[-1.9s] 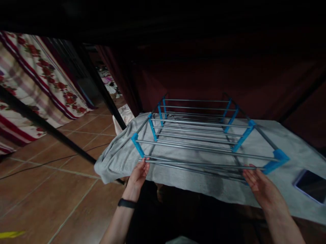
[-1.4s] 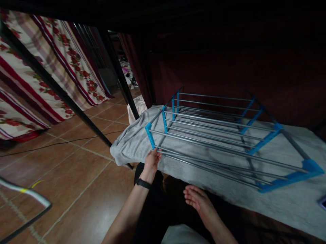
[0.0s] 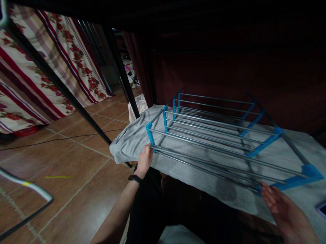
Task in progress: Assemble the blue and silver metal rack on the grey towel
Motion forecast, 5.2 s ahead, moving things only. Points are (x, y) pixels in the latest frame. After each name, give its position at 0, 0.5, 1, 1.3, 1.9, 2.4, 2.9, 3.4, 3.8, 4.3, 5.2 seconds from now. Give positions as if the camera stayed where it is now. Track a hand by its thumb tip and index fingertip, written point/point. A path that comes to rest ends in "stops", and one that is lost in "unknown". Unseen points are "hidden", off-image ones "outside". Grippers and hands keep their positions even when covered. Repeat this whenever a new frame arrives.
silver metal rod: (204, 167) (204, 167) (204, 167) (204, 167) (204, 168) (204, 168) (204, 168) (201, 163) (202, 161) (201, 162) (199, 163)
left hand: (154, 150)/(154, 145) (152, 154)/(157, 148) (153, 154)/(158, 150) (154, 156)/(159, 153) (157, 159)/(162, 157) (157, 160)/(161, 158) (156, 159)/(162, 156) (161, 156)/(159, 153) (156, 155)/(154, 151) (153, 149)/(151, 147) (149, 144)/(151, 143)
right hand: (272, 191)/(273, 190) (268, 189)/(265, 185) (267, 193)/(268, 191) (266, 192)/(269, 191) (266, 193)/(267, 192) (264, 194)/(267, 192) (265, 193)/(265, 188) (266, 187)/(264, 183) (268, 183)/(266, 180) (264, 185)/(262, 181) (213, 179)/(209, 170)

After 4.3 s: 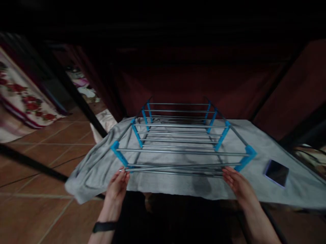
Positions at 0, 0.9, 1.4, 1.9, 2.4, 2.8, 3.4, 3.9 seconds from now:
silver metal rod: (177, 170) (175, 173) (174, 171) (176, 171) (179, 173) (183, 175) (186, 184) (179, 182)
left hand: (125, 172)/(122, 171) (118, 170)/(122, 166) (121, 172)/(119, 164) (122, 173)/(122, 163) (122, 178)/(126, 169) (124, 181)/(128, 176) (133, 183)/(138, 178) (123, 187)/(131, 177)
right hand: (229, 173)/(227, 169) (190, 185)/(185, 176) (176, 174)/(171, 166) (175, 172)/(172, 166) (177, 173)/(171, 168) (175, 179)/(170, 174) (185, 186)/(178, 181) (197, 185)/(192, 181)

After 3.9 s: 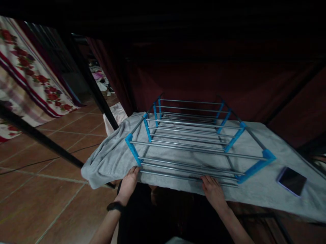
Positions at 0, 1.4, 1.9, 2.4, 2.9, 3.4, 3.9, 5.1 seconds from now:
silver metal rod: (187, 178) hidden (188, 167) (187, 164) (193, 161) (195, 162) (196, 164) (193, 162)

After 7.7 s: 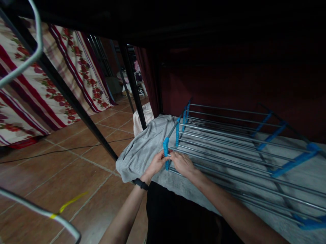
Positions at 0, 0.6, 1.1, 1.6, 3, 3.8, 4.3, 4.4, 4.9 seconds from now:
silver metal rod: (229, 179) (231, 181) (236, 178) (234, 180) stops
left hand: (172, 158)/(172, 153) (172, 158)/(172, 153) (171, 157)/(171, 149) (170, 150)/(168, 141) (170, 149)/(168, 138) (168, 151)/(168, 136) (170, 149)/(167, 136) (169, 149)/(167, 136) (169, 148)/(167, 139)
right hand: (172, 157)/(170, 158) (173, 161)/(171, 156) (193, 154)/(189, 153) (190, 154)/(189, 155) (179, 144)/(173, 141) (173, 147)/(169, 142) (167, 144)/(168, 145) (168, 146)/(169, 147) (170, 148)/(169, 148)

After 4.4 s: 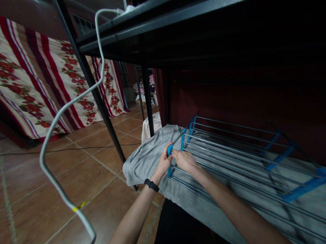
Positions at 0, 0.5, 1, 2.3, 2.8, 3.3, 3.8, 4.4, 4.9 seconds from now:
left hand: (174, 156)/(173, 144) (174, 156)/(173, 147) (174, 161)/(172, 149) (173, 166)/(174, 162) (173, 165)/(173, 162) (174, 168)/(174, 162) (173, 172)/(173, 170) stops
right hand: (173, 154)/(174, 155) (175, 155)/(174, 156) (176, 164)/(173, 158) (187, 171)/(185, 172) (186, 170)/(185, 171) (186, 180)/(180, 172) (192, 184)/(190, 183) (192, 181)/(189, 179) (192, 183)/(188, 178)

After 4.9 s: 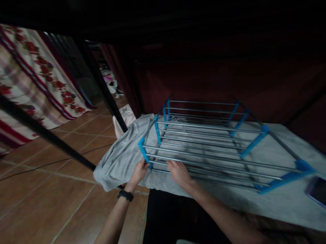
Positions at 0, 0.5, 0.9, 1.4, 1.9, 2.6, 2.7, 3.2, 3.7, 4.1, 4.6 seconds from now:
left hand: (150, 164)/(151, 162) (152, 166)/(153, 161) (150, 169)/(152, 162) (149, 170)/(153, 163) (150, 170)/(153, 163) (184, 181)/(189, 173) (192, 179)/(197, 173) (199, 177)/(201, 175) stops
right hand: (170, 169)/(166, 166) (179, 174)/(175, 173) (178, 173)/(174, 171) (177, 175)/(174, 174) (177, 174)/(173, 172) (200, 181)/(195, 175) (223, 187)/(218, 181) (266, 195)/(261, 188) (263, 193)/(260, 190) stops

